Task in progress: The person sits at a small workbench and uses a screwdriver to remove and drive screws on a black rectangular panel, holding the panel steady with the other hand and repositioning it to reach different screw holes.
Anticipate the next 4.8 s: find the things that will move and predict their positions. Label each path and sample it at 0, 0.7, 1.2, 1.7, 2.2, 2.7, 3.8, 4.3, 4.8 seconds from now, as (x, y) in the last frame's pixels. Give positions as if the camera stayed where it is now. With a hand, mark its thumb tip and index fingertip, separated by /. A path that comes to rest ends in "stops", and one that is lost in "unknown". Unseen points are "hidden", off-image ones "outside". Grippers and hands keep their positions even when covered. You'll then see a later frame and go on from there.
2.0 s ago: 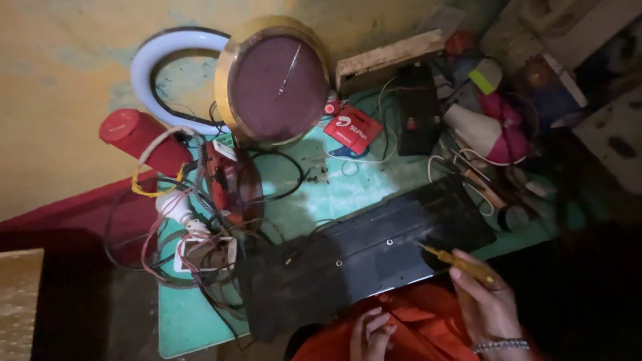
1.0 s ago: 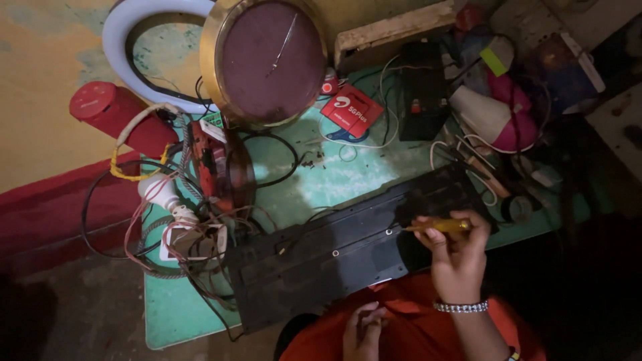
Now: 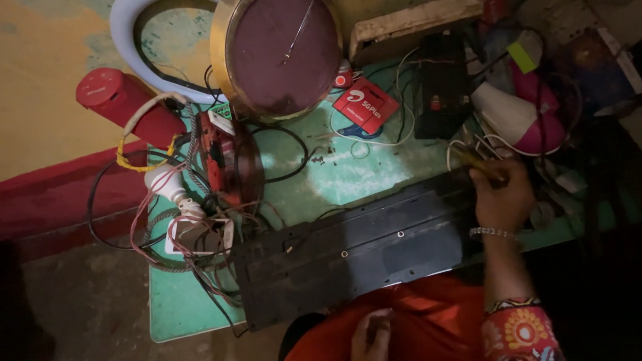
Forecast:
yellow-handled screwdriver: (478, 165) (484, 151) (472, 150) (491, 151) (488, 213) (483, 236) (463, 253) stops
left hand: (383, 323)/(386, 312) (381, 327)/(383, 317) (379, 324)/(384, 318) (378, 328)/(381, 320) (370, 304)/(368, 283) (390, 231)/(363, 192) (393, 238)/(368, 192) stops

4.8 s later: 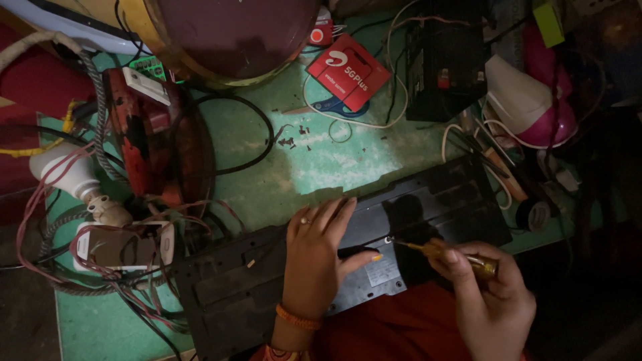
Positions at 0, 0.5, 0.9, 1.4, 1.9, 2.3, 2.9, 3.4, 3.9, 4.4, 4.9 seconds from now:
yellow-handled screwdriver: (447, 256) (430, 262) (427, 262) (443, 242) (444, 216) (444, 195) (317, 122) (441, 198) (381, 209) (355, 214) (341, 241)
black rectangular panel: (346, 256) (346, 255) (344, 255) (344, 255) (337, 259) (342, 262) (334, 261) (314, 267) (324, 265) (330, 264) (334, 266)
left hand: (380, 257)/(349, 198) (371, 257)/(350, 196) (373, 256)/(348, 197) (377, 257)/(348, 198) (369, 254)/(348, 192) (371, 254)/(340, 201) (367, 253)/(338, 205) (305, 218)/(269, 178) (317, 227)/(315, 209) (314, 244)/(314, 213) (315, 243)/(316, 213)
right hand: (455, 255)/(458, 248) (426, 270)/(430, 246) (415, 260)/(426, 242) (428, 229)/(444, 243) (529, 230)/(525, 228) (420, 199)/(430, 186) (311, 136)/(319, 132) (408, 203)/(409, 192) (359, 214)/(362, 207) (337, 220)/(341, 211) (353, 240)/(337, 219)

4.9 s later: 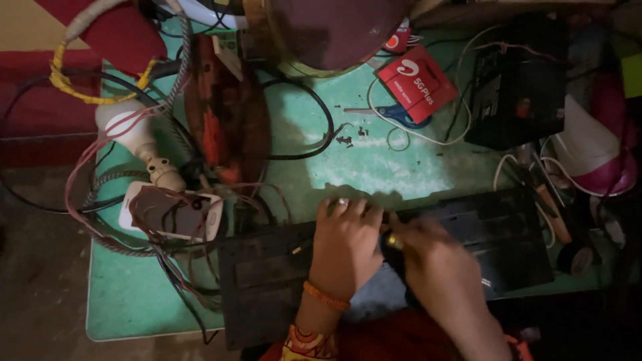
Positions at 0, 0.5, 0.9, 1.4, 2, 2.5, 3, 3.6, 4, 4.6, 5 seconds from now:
yellow-handled screwdriver: (396, 242) (528, 224) (517, 207) (460, 221) (442, 225) (434, 201) (461, 215) (445, 217) (439, 213) (423, 205) (414, 209)
left hand: (366, 238)/(373, 209) (371, 229)/(380, 208) (376, 228)/(384, 207) (371, 232)/(382, 207) (373, 230)/(378, 211) (369, 230)/(385, 213) (370, 232)/(382, 207) (371, 231)/(381, 208) (373, 227)/(381, 208) (397, 223)/(391, 211) (399, 220)/(396, 208)
right hand: (409, 242)/(396, 219) (522, 217)/(493, 206) (517, 210)/(538, 194) (460, 225)/(471, 210) (428, 223)/(446, 209) (402, 196)/(415, 184) (455, 222)/(462, 204) (426, 217)/(442, 206) (413, 213)/(434, 211) (431, 238)/(448, 177) (435, 218)/(423, 194)

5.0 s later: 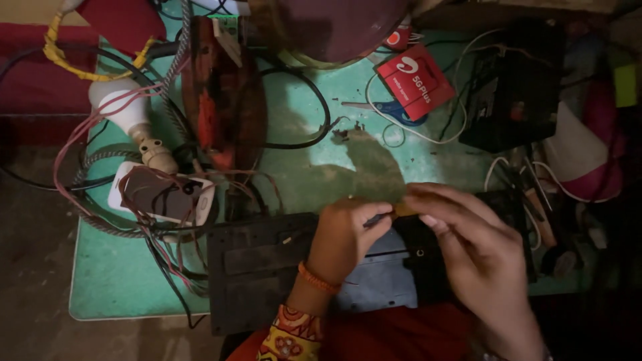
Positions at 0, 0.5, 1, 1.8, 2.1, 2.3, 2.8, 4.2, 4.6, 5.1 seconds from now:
yellow-handled screwdriver: (406, 209) (415, 210) (394, 212) (435, 199) (476, 210) (473, 219) (441, 222) (485, 215) (448, 219) (435, 217)
left hand: (390, 220)/(388, 207) (392, 223)/(388, 201) (381, 216)/(386, 199) (354, 202)/(365, 181) (380, 228)/(373, 208) (376, 227)/(375, 207) (369, 225)/(373, 207) (368, 226)/(370, 213) stops
right hand: (426, 219)/(416, 194) (391, 202)/(424, 208) (416, 212)/(408, 183) (435, 187)/(444, 185) (490, 205)/(489, 199) (478, 222)/(489, 207) (438, 229)/(448, 211) (479, 213)/(478, 202) (445, 222)/(453, 207) (429, 222)/(436, 207)

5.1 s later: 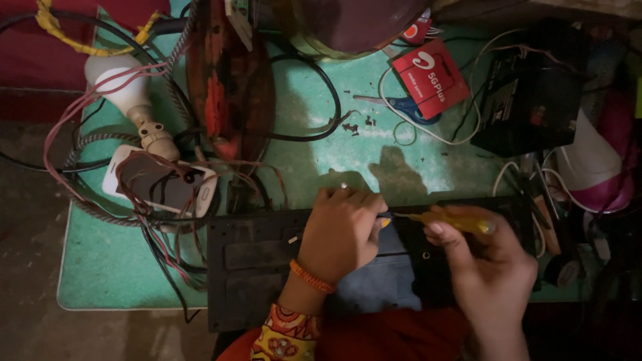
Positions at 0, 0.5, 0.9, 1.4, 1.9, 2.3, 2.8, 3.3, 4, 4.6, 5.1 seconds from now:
yellow-handled screwdriver: (448, 221) (423, 223) (407, 221) (433, 198) (473, 207) (506, 227) (504, 228) (456, 233) (438, 215) (427, 210) (455, 211)
black rectangular panel: (378, 262) (381, 262) (377, 261) (374, 257) (374, 257) (387, 268) (391, 263) (389, 257) (385, 256) (385, 254) (392, 255)
left hand: (376, 223)/(377, 211) (379, 219)/(379, 210) (379, 221)/(377, 217) (375, 219)/(375, 219) (376, 221)/(374, 214) (391, 238)/(393, 227) (393, 236)/(396, 219) (390, 218)/(391, 209) (383, 220)/(385, 213) (394, 220)/(387, 214) (395, 214)/(397, 207)
right hand: (442, 226)/(450, 211) (442, 245)/(436, 228) (434, 252)/(427, 243) (427, 190)/(430, 206) (492, 223)/(490, 216) (514, 254)/(526, 224) (513, 251)/(518, 230) (465, 249)/(458, 226) (476, 242)/(438, 213) (452, 221)/(441, 213) (464, 203)/(466, 222)

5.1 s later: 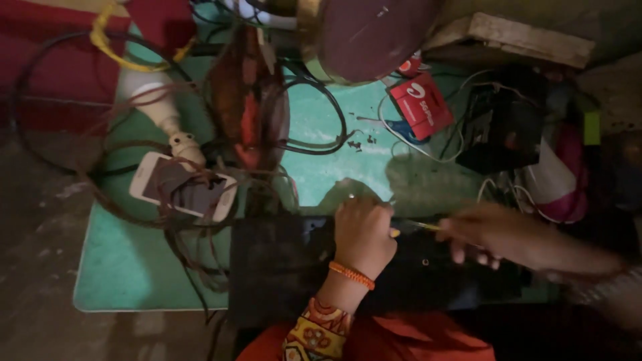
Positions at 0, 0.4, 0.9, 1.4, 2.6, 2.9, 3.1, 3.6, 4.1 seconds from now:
yellow-handled screwdriver: (436, 229) (415, 141) (384, 135) (395, 208) (308, 242) (287, 234) (279, 239) (258, 258) (252, 279)
left hand: (384, 230)/(386, 224) (375, 204)/(370, 178) (179, 200)/(170, 187) (212, 251)/(205, 256) (225, 237)/(235, 240) (233, 242)/(239, 253) (232, 248)/(240, 246) (232, 246)/(241, 249) (239, 245)/(249, 254)
right hand: (444, 221)/(445, 239) (394, 162)/(400, 154) (363, 149)/(370, 148) (362, 213)/(360, 198) (274, 239)/(275, 228) (257, 232)/(256, 221) (252, 236)/(247, 225) (260, 259)/(236, 239) (274, 265)/(239, 251)

